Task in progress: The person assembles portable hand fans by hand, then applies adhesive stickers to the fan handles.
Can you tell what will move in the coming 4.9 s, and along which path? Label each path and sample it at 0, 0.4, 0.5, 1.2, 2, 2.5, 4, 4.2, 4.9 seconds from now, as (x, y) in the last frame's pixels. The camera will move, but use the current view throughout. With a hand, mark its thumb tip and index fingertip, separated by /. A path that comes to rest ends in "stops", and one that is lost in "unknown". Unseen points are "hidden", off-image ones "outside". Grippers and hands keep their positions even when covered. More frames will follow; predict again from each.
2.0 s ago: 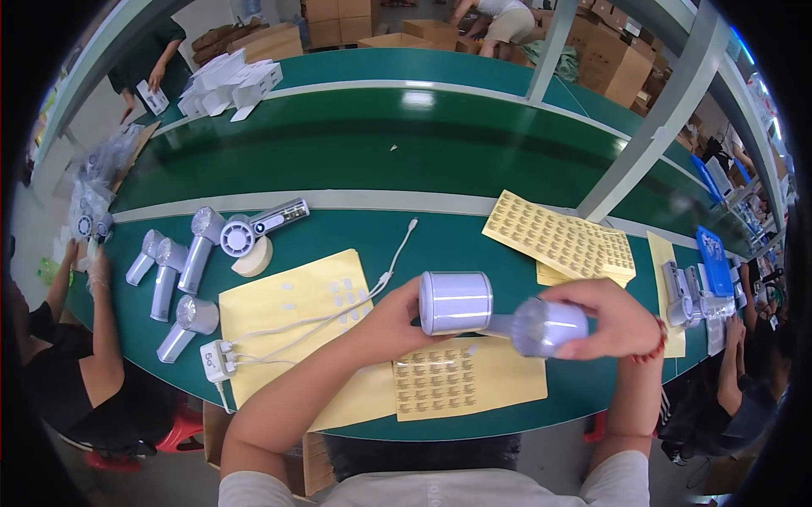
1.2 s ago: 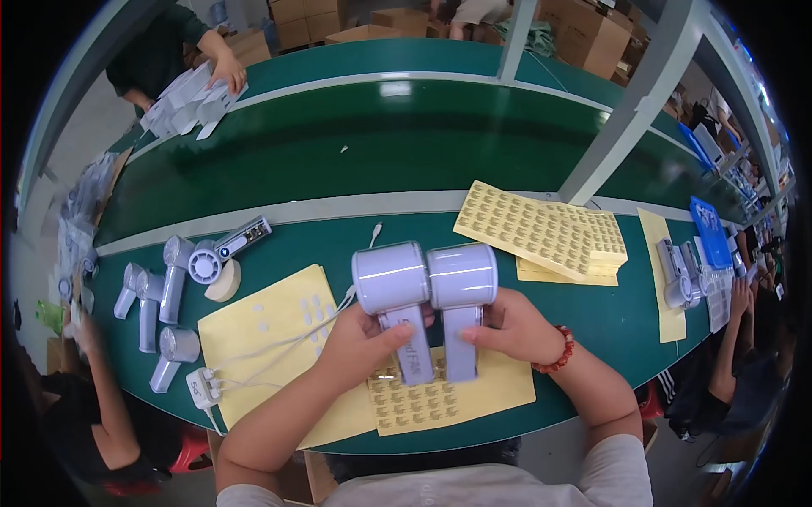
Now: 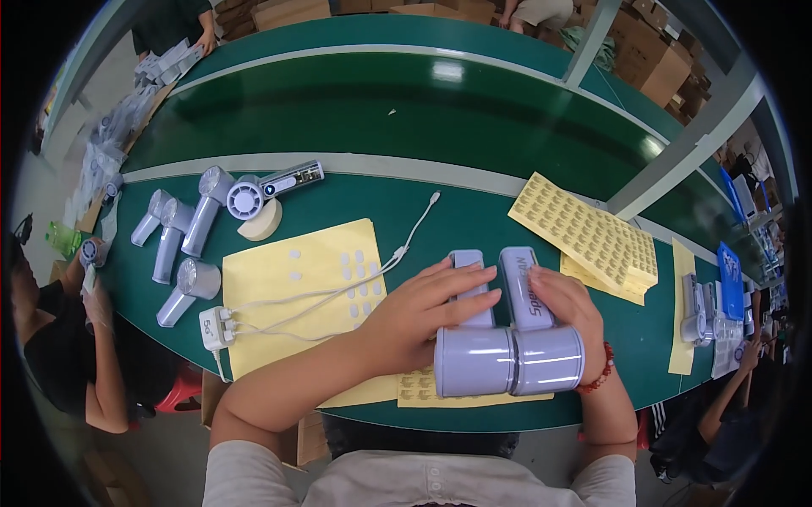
lavender hand fan: (473, 332) (466, 349) (464, 355) (437, 255) (375, 217) stops
lavender hand fan: (538, 330) (537, 344) (539, 349) (538, 269) (522, 352) (494, 319) (458, 236) (440, 216) (426, 207)
left hand: (463, 336)/(498, 296) (457, 360)/(486, 375) (457, 369)/(487, 389) (432, 252)/(455, 244) (388, 221)/(362, 208) (462, 359)/(492, 293) (395, 222)/(356, 169) (383, 223)/(344, 186) (426, 283)/(454, 253)
right hand: (531, 323)/(531, 285) (537, 349)/(530, 352) (535, 359)/(527, 370) (557, 279)/(517, 266) (498, 339)/(505, 303) (507, 329)/(506, 280) (450, 257)/(469, 248) (431, 216)/(456, 231) (708, 305)/(719, 312)

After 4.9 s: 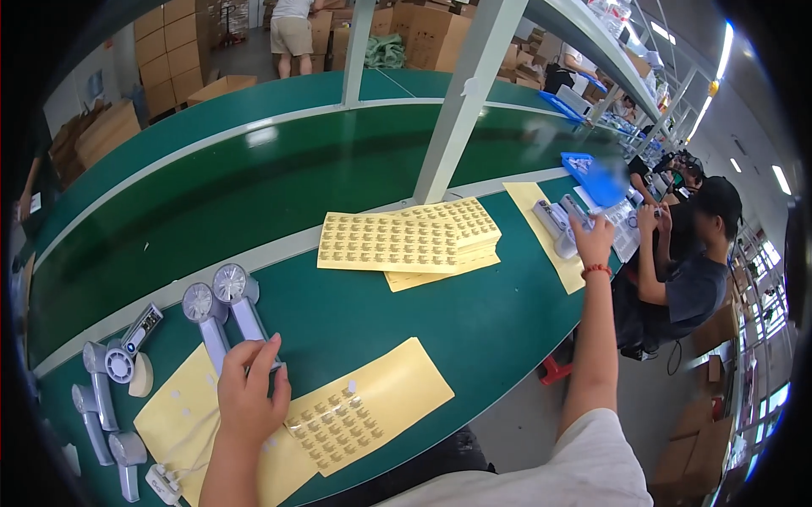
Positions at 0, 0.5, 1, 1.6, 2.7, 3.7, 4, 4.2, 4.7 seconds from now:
lavender hand fan: (554, 228) (554, 228) (563, 231) (597, 268) (263, 368) (290, 365) (295, 365) (306, 380) (329, 418)
lavender hand fan: (576, 213) (576, 213) (581, 219) (629, 261) (261, 425) (328, 321) (334, 347) (343, 349) (358, 399)
left hand: (278, 371)/(277, 339) (275, 370)/(274, 347) (279, 364)/(278, 344) (277, 360)/(276, 339) (314, 378)/(285, 333) (327, 383)/(313, 352) (329, 389)/(314, 358) (334, 406)/(314, 367) (342, 419)/(335, 365)
right hand: (573, 218)/(589, 215) (566, 254)/(580, 233) (570, 246)/(582, 234) (612, 295)/(604, 245) (392, 329)/(358, 336) (368, 323)/(365, 259) (361, 362)/(342, 303) (363, 370)/(338, 316) (375, 387)/(347, 354)

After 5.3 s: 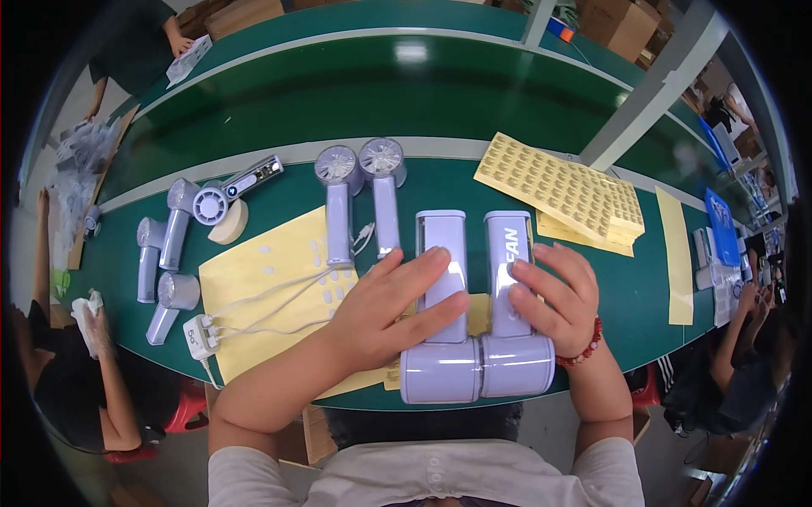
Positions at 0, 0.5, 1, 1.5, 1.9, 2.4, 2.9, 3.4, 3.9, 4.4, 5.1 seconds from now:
lavender hand fan: (441, 314) (433, 314) (443, 347) (421, 262) (428, 349) (442, 346) (444, 200) (429, 195) stops
lavender hand fan: (513, 312) (507, 316) (524, 325) (514, 258) (580, 277) (580, 315) (566, 335) (555, 329) (546, 268) (551, 302) (531, 264)
left hand: (423, 319)/(464, 302) (419, 326)/(454, 320) (435, 340)/(443, 292) (398, 276)/(452, 259) (431, 352)/(445, 327) (451, 357)/(473, 297) (455, 209)/(433, 211) (445, 218)/(423, 161) (517, 323)/(525, 210) (539, 343)/(538, 270) (538, 317)/(524, 238)
right hand: (520, 301)/(506, 292) (510, 311)/(498, 308) (498, 315)/(510, 285) (559, 243)/(476, 261) (576, 336)/(516, 264) (544, 289)/(554, 264) (520, 323)/(552, 274) (515, 333)/(543, 278) (526, 291)/(568, 211) (573, 343)/(566, 256) (552, 321)/(555, 243)

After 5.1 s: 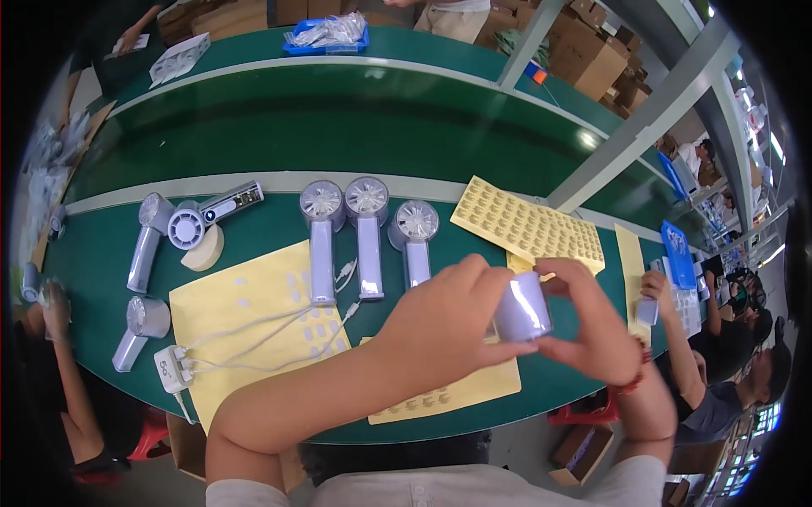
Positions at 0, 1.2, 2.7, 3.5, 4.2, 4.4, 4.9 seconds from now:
lavender hand fan: (520, 308) (485, 215) stops
lavender hand fan: (647, 307) (653, 292) (601, 326) (481, 215) (475, 231) (477, 255) (446, 233)
lavender hand fan: hidden (673, 293) (683, 285) (584, 171) (573, 205) (594, 195) (582, 197)
left hand: (524, 354)/(514, 284) (473, 355)/(480, 287) (493, 403)/(499, 360) (485, 274)/(475, 207) (471, 277)/(459, 219) (451, 269)/(465, 214) (422, 224)/(448, 209)
right hand: (533, 357)/(540, 288) (633, 288)/(655, 285) (671, 284)/(700, 283) (607, 151)/(570, 135) (559, 222)/(604, 159) (569, 224)/(622, 149) (575, 188)/(561, 171)

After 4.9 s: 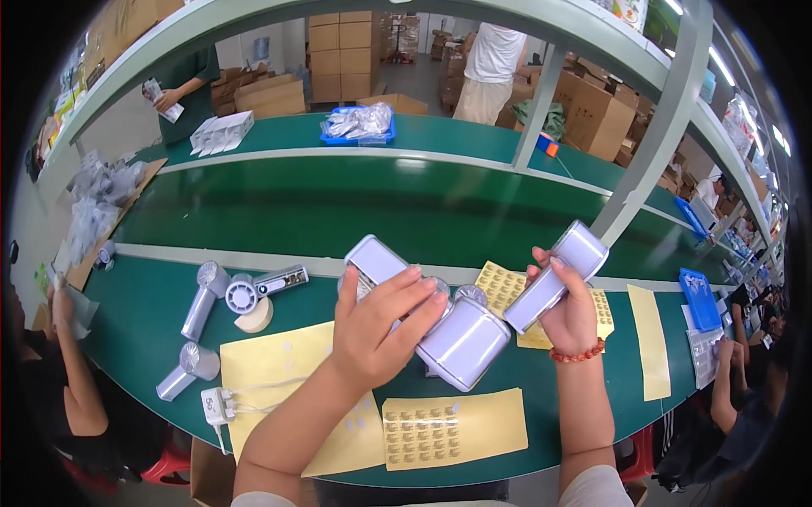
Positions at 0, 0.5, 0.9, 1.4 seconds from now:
lavender hand fan: (429, 317) (448, 337) (434, 345) (423, 343)
lavender hand fan: (558, 274) (539, 337) (526, 355) (509, 353)
left hand: (423, 310)/(438, 299) (442, 353)/(444, 311) (438, 336)/(448, 304) (413, 345)/(430, 353)
right hand: (557, 265)/(548, 251) (502, 356)/(501, 306) (501, 350)/(494, 319) (490, 360)/(487, 366)

